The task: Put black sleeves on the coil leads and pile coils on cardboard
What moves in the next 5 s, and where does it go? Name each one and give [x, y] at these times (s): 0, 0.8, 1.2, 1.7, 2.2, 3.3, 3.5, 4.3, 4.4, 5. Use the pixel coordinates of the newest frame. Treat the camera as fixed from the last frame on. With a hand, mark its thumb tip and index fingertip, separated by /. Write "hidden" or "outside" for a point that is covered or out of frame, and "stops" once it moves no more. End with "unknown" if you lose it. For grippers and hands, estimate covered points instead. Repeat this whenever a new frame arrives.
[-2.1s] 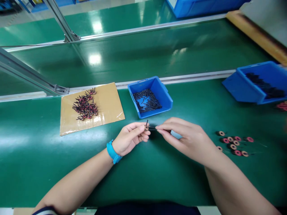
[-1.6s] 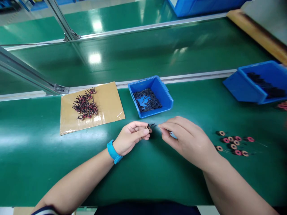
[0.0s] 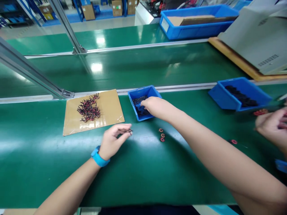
small wire-wound ring coil: [128, 131] [96, 125] hidden hidden hidden hidden hidden hidden hidden hidden
small red ring coil: [162, 140] [162, 140] [162, 140] [147, 131] [148, 128] stops
short black sleeve: hidden hidden [151, 97] [161, 120] [156, 122] [154, 122] stops
left hand: [130, 133]/[129, 128] [107, 122]/[100, 124] [164, 146]/[159, 138] [149, 135]/[148, 130] [149, 132]/[147, 127] [148, 131]/[145, 126] stops
right hand: [146, 107]/[143, 108] [147, 102]/[142, 102] [156, 98]/[150, 97] [164, 122]/[161, 119] [160, 122]/[157, 120] [158, 123]/[157, 121] stops

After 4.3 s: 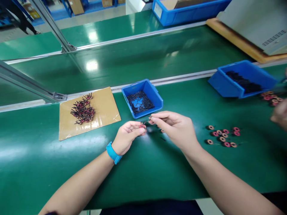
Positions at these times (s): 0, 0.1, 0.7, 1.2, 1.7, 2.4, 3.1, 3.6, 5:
small red ring coil: [143, 126] [143, 126] [143, 126] [143, 126] [143, 126] [145, 128] [146, 129] [146, 129] [148, 132]
left hand: [145, 130]/[141, 126] [145, 130]/[141, 126] [145, 129]/[141, 125] [145, 130]/[141, 126] [145, 130]/[141, 125] [143, 128]/[145, 125] [144, 128]/[146, 125] [143, 129]/[144, 124] [147, 134]/[148, 131]
right hand: [151, 118]/[152, 117] [151, 119]/[152, 117] [153, 120]/[153, 118] [150, 122]/[149, 121] [150, 126]/[147, 126] [146, 126]/[148, 126] [153, 118]/[155, 117] [171, 117]/[163, 107] [155, 127]/[151, 125]

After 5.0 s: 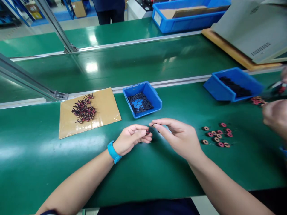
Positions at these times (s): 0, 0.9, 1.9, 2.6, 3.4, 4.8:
small red ring coil: [148, 131] [117, 129] hidden hidden hidden hidden
small wire-wound ring coil: [158, 126] [158, 126] [158, 126] [143, 129] stops
short black sleeve: hidden hidden hidden [151, 105] [148, 117] [145, 123]
left hand: [147, 132]/[148, 130] [119, 134]/[116, 129] [150, 133]/[149, 127] [145, 135]/[145, 128] [144, 131]/[144, 126] [144, 131]/[145, 126]
right hand: [155, 126]/[151, 124] [144, 108]/[143, 106] outside/[248, 107] [150, 107]/[146, 106] [149, 118]/[148, 115] [146, 124]/[144, 122]

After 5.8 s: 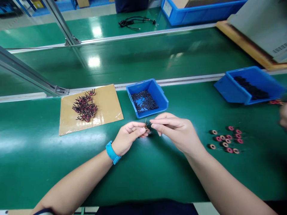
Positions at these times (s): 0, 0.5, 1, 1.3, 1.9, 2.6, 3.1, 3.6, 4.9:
small wire-wound ring coil: [146, 128] [146, 128] [146, 128] [146, 129] [146, 129] [144, 125] [144, 126] [141, 125] hidden
short black sleeve: [150, 124] [155, 117] [153, 119] [153, 119] [153, 120] hidden hidden hidden hidden
left hand: [146, 129]/[145, 126] [145, 129]/[146, 125] [145, 129]/[147, 125] [145, 129]/[147, 125] [145, 129]/[147, 125] [144, 129]/[143, 123] [145, 131]/[141, 124] [144, 131]/[140, 125] [138, 141]/[135, 136]
right hand: [152, 126]/[151, 122] [158, 118]/[156, 116] [156, 119]/[154, 117] [156, 119]/[154, 117] [155, 120]/[154, 118] [156, 119]/[153, 119] [148, 122]/[150, 125] [152, 120]/[150, 121] [237, 96]/[210, 95]

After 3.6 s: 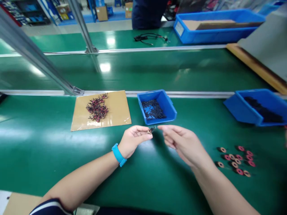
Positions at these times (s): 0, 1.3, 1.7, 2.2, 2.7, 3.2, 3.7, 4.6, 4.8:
small wire-wound ring coil: [175, 142] [175, 142] [173, 141] [154, 132] [154, 134] [155, 135] [155, 133] [154, 133] [154, 131]
short black sleeve: hidden hidden hidden [165, 108] [162, 125] [162, 126] [161, 128] [155, 128] [155, 127]
left hand: [153, 137]/[148, 130] [145, 147]/[142, 141] [177, 146]/[178, 142] [154, 134]/[154, 128] [154, 134]/[156, 132] [155, 135]/[157, 133] [154, 133]/[157, 132] [155, 135]/[151, 130] [154, 134]/[151, 130]
right hand: [163, 127]/[159, 128] [249, 115]/[221, 111] outside [164, 109]/[160, 107] [165, 125]/[164, 122] [164, 125]/[163, 121] [163, 127]/[162, 123] [157, 131]/[155, 126] [161, 129]/[158, 127]

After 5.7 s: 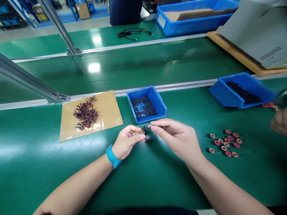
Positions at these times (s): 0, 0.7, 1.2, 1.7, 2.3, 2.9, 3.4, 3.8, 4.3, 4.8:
small wire-wound ring coil: [143, 132] [142, 132] [142, 129] [106, 127] [100, 126] hidden hidden hidden hidden hidden
bunch of red and tan ring coils: [226, 143] [226, 143] [226, 143] [226, 143] [226, 143] [226, 143] [226, 143] [226, 143] [226, 143] [190, 143]
left hand: [146, 136]/[140, 131] [147, 138]/[139, 132] [143, 133]/[142, 125] [108, 128]/[107, 126] [120, 135]/[112, 137] [106, 130]/[105, 131] [93, 128]/[93, 125] unknown
right hand: [152, 128]/[150, 125] [146, 132]/[145, 124] [156, 125]/[156, 119] [160, 117]/[157, 114] [161, 122]/[158, 121] [158, 128]/[154, 126] [162, 131]/[156, 129] [284, 160]/[277, 153] [286, 130]/[254, 118] [217, 130]/[184, 125]

